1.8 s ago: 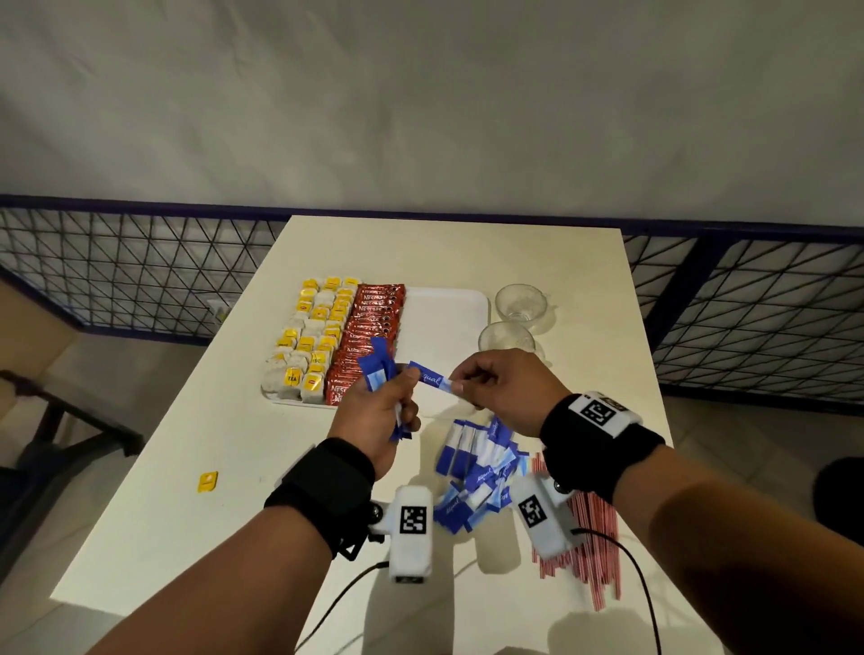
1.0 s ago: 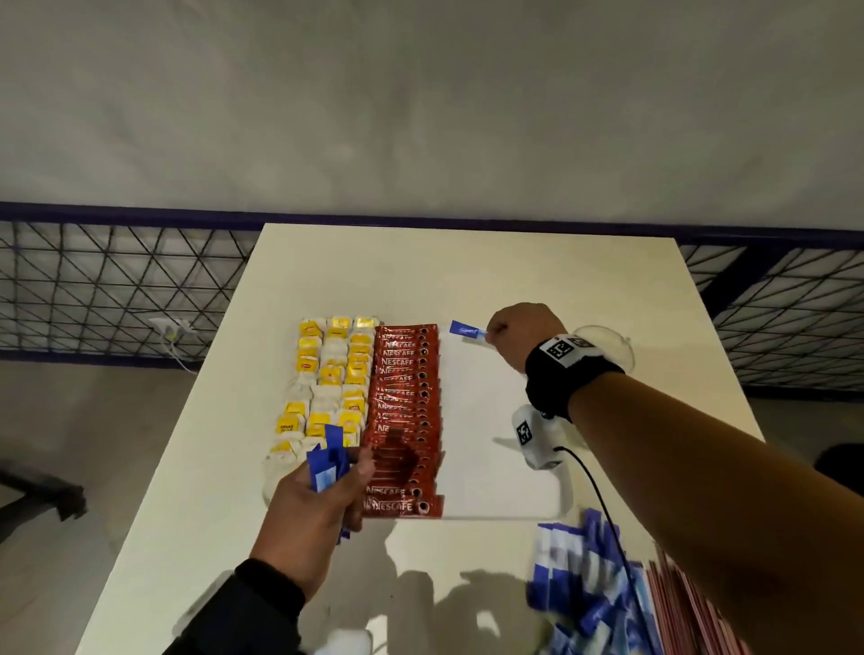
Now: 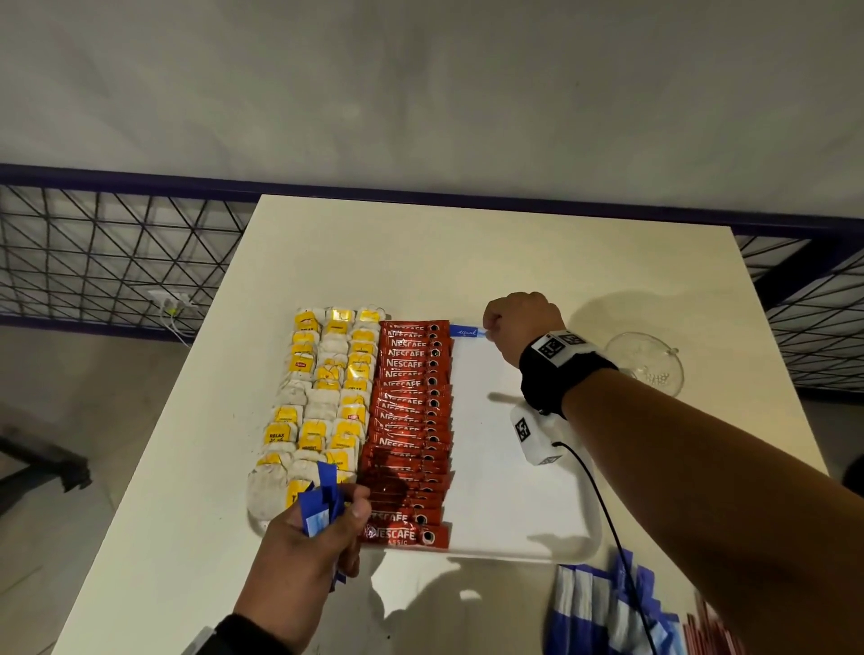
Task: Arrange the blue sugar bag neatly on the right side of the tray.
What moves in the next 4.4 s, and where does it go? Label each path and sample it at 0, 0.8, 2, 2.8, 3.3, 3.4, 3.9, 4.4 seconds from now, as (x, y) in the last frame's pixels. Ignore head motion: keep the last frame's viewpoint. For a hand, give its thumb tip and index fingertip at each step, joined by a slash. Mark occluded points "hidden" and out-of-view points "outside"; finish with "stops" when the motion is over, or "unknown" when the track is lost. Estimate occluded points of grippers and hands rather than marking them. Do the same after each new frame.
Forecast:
bunch of blue sugar sachets: (321, 502) (369, 467) (380, 412) (414, 424) (400, 404) (386, 413) (354, 429) (356, 431)
blue sugar sachet: hidden hidden (436, 421) (460, 432) (453, 403) (481, 367) (471, 338) (467, 337)
left hand: (362, 511)/(366, 495) (412, 465)/(410, 480) (439, 434)/(428, 419) (441, 449)/(432, 418) (420, 419)/(409, 390) (406, 422)/(397, 403) (379, 441)/(377, 429) (383, 442)/(380, 429)
right hand: (490, 325)/(486, 325) (382, 420)/(393, 441) (440, 387)/(443, 396) (456, 431)/(441, 422) (478, 396)/(471, 400) (503, 362)/(495, 370) (498, 337)/(485, 341) (494, 332)/(481, 335)

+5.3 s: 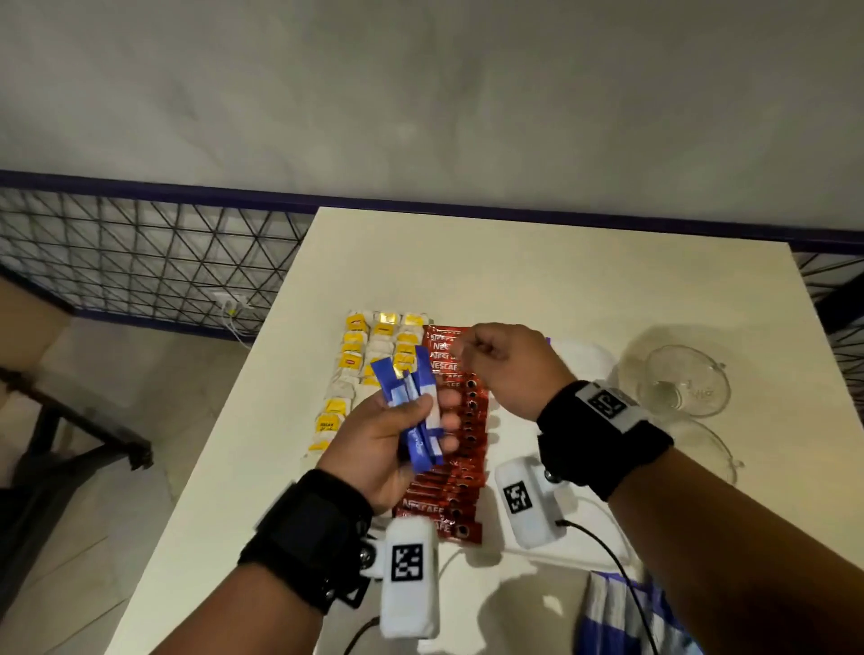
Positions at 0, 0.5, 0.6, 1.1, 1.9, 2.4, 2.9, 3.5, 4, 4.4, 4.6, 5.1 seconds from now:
bunch of blue sugar sachets: (412, 405) (418, 408) (406, 401) (420, 407) (379, 412) (354, 412) (357, 417) (371, 424) (421, 448) (388, 425) (401, 425) (405, 417)
blue sugar sachet: hidden (470, 398) (472, 394) (470, 374) (527, 356) (509, 358) stops
blue sugar sachet: hidden hidden hidden hidden hidden hidden hidden hidden (452, 437) (471, 451) (473, 454) (467, 441)
left hand: (444, 401)/(445, 384) (459, 429)/(452, 422) (450, 418)/(443, 413) (465, 418)/(463, 421) (413, 412)/(417, 421) (386, 411)/(390, 420) (388, 413)/(393, 424) (409, 427)/(402, 443) (451, 451)/(458, 434) (432, 436)/(426, 439) (441, 436)/(435, 438) (442, 427)/(436, 427)
right hand: (455, 344)/(451, 357) (477, 372)/(479, 386) (489, 374)/(488, 390) (484, 396)/(487, 391) (546, 346)/(537, 355) (535, 350)/(526, 355) (522, 343)/(523, 347) (499, 325)/(502, 334) (442, 415)/(467, 436) (495, 435)/(501, 455) (491, 434)/(495, 444) (486, 436)/(480, 427)

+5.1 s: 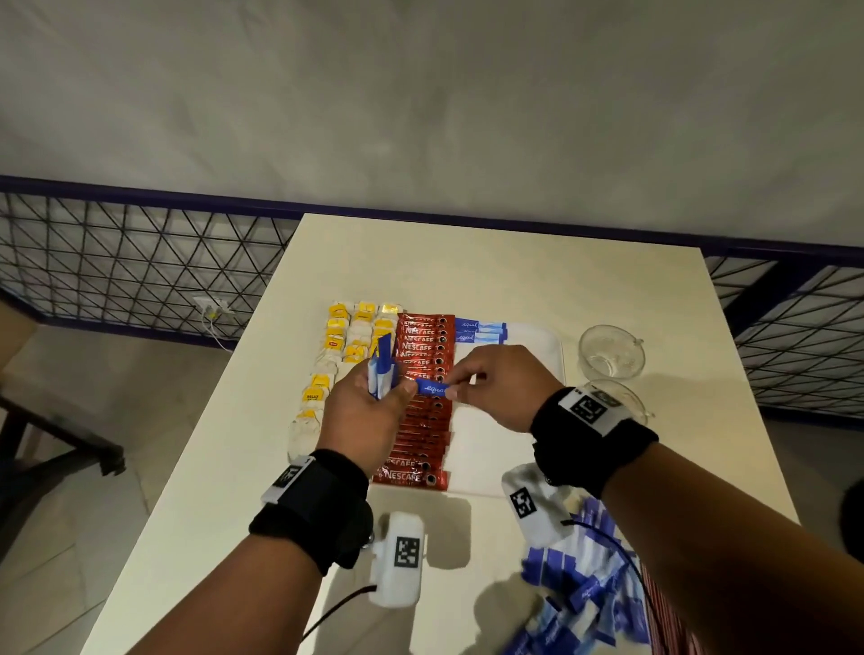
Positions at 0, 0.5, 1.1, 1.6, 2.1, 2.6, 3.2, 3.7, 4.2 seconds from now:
bunch of blue sugar sachets: (382, 369) (348, 383) (341, 384) (341, 383) (342, 384) (386, 381) (365, 382) (357, 375) (387, 386)
blue sugar sachet: (432, 388) (475, 344) (467, 344) (467, 344) (466, 342) (475, 343) stops
blue sugar sachet: hidden hidden hidden hidden hidden (398, 379) (398, 388) (406, 381) (424, 376)
left hand: (412, 378)/(407, 375) (373, 391)/(370, 390) (366, 393)/(364, 391) (367, 390)/(365, 390) (369, 393)/(368, 390) (414, 392)/(410, 404) (398, 387)/(398, 395) (394, 371)/(398, 378) (422, 391)/(413, 388)
right hand: (448, 386)/(444, 380) (485, 339)/(485, 343) (478, 337)/(479, 339) (477, 339)/(477, 337) (476, 331)/(477, 334) (387, 360)/(391, 365) (418, 402)/(404, 398) (413, 381)/(412, 382) (430, 361)/(419, 359)

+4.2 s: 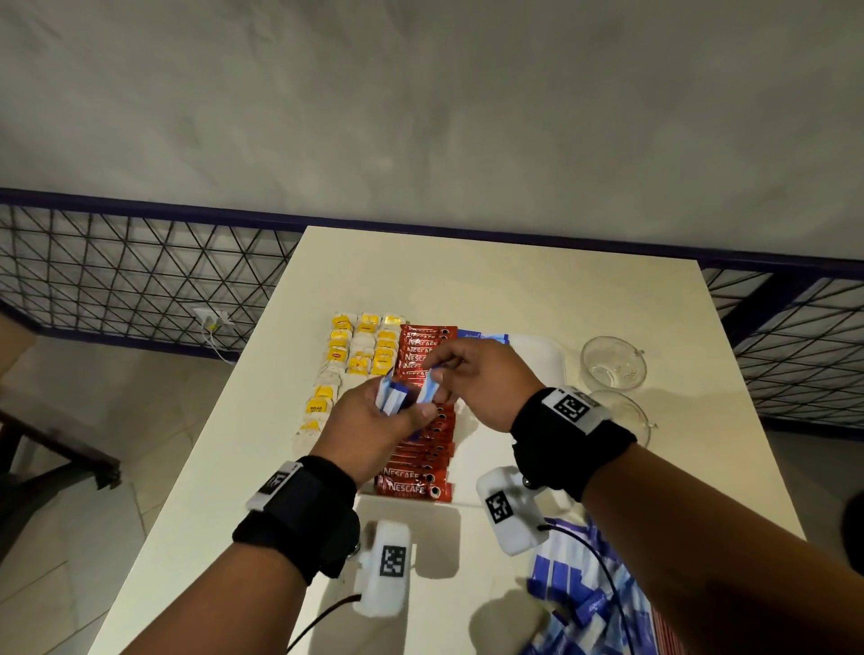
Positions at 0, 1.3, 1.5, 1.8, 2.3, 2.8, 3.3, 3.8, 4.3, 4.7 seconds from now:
bunch of blue sugar sachets: (393, 397) (350, 424) (350, 427) (350, 428) (350, 425) (385, 424) (382, 433) (375, 436) (397, 451) (386, 447)
blue sugar sachet: (429, 388) (474, 363) stops
blue sugar sachet: hidden hidden hidden hidden hidden (409, 439) (446, 441) (436, 455) (464, 463) (442, 445)
left hand: (427, 402)/(418, 399) (372, 428)/(373, 428) (371, 431)/(371, 432) (373, 429)/(374, 431) (383, 436)/(371, 442) (421, 436)/(435, 431) (396, 431)/(405, 455) (411, 438)/(410, 451) (430, 444)/(430, 463) (417, 439)/(422, 451)
right hand: (435, 372)/(425, 370) (488, 358)/(483, 359) (486, 356)/(479, 359) (488, 352)/(477, 358) (486, 337)/(480, 344) (418, 414)/(419, 418) (461, 399)/(460, 402) (466, 486)/(466, 476) (486, 458)/(489, 474) (459, 438)/(457, 442)

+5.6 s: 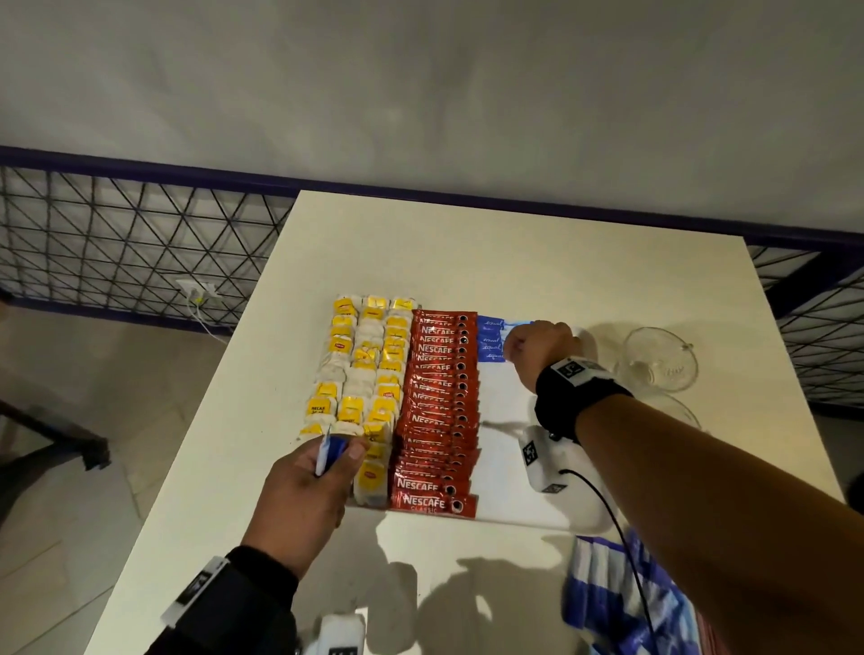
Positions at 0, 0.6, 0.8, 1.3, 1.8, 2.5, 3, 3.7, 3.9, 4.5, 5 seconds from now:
blue sugar sachet: hidden hidden hidden (460, 438) (496, 438) (478, 435) (502, 400) (514, 379) (509, 366) (494, 361) (490, 362)
blue sugar sachet: hidden hidden hidden (424, 444) (421, 429) (413, 417) (434, 429) (405, 449) (368, 448) (357, 448) (359, 454)
left hand: (357, 446)/(357, 467) (362, 445)/(366, 463) (356, 453)/(362, 462) (449, 452)/(452, 476) (446, 430)/(439, 448) (448, 419)/(450, 435) (467, 425)/(474, 457) (421, 452)/(410, 471) (383, 451)/(375, 470) (374, 451)/(378, 466) (377, 453)/(373, 475)
right hand: (523, 345)/(509, 356) (512, 340)/(504, 349) (514, 332)/(508, 343) (456, 396)/(462, 408) (494, 446)/(480, 419) (494, 419)/(486, 417) (512, 390)/(496, 385) (527, 369)/(521, 375) (524, 354)/(514, 366) (520, 352)/(504, 356) (516, 351)/(498, 357)

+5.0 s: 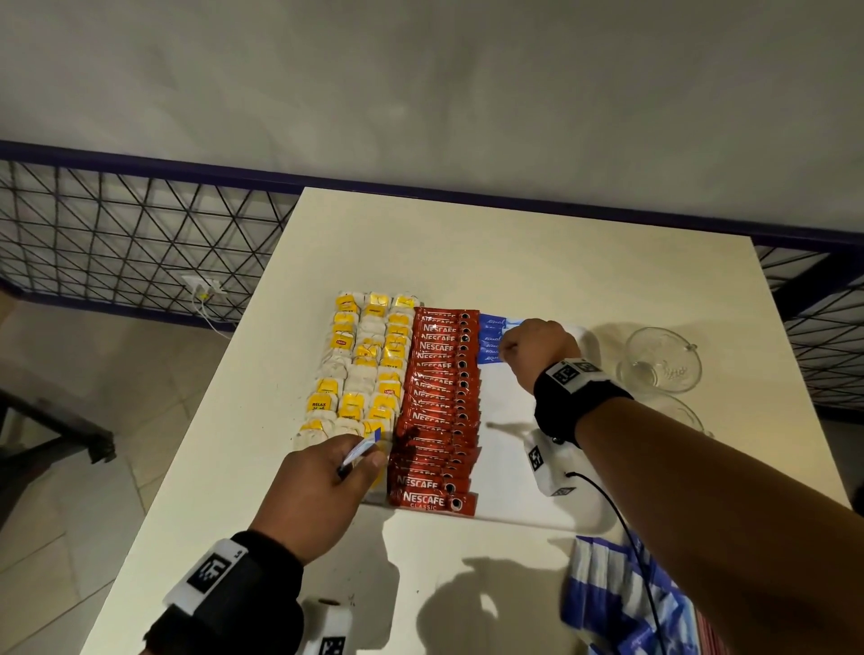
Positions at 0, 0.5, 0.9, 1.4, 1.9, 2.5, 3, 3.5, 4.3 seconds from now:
blue sugar sachet: (359, 450) (367, 438) (449, 428) (501, 432) (500, 442) (503, 368) (494, 366) stops
left hand: (376, 450)/(372, 471) (377, 453)/(368, 462) (436, 446)/(439, 445) (443, 429)/(456, 421) (470, 428)/(475, 439) (322, 424)/(297, 424) (331, 429)/(308, 439) (320, 429)/(308, 441) (320, 426)/(309, 435)
right hand: (518, 350)/(500, 356) (506, 319)/(508, 318) (448, 416)/(456, 424) (520, 447)/(516, 424) (506, 453)/(494, 432) (521, 358)/(512, 365) (509, 359)/(507, 363) (504, 360)/(508, 359) (508, 354)/(506, 351)

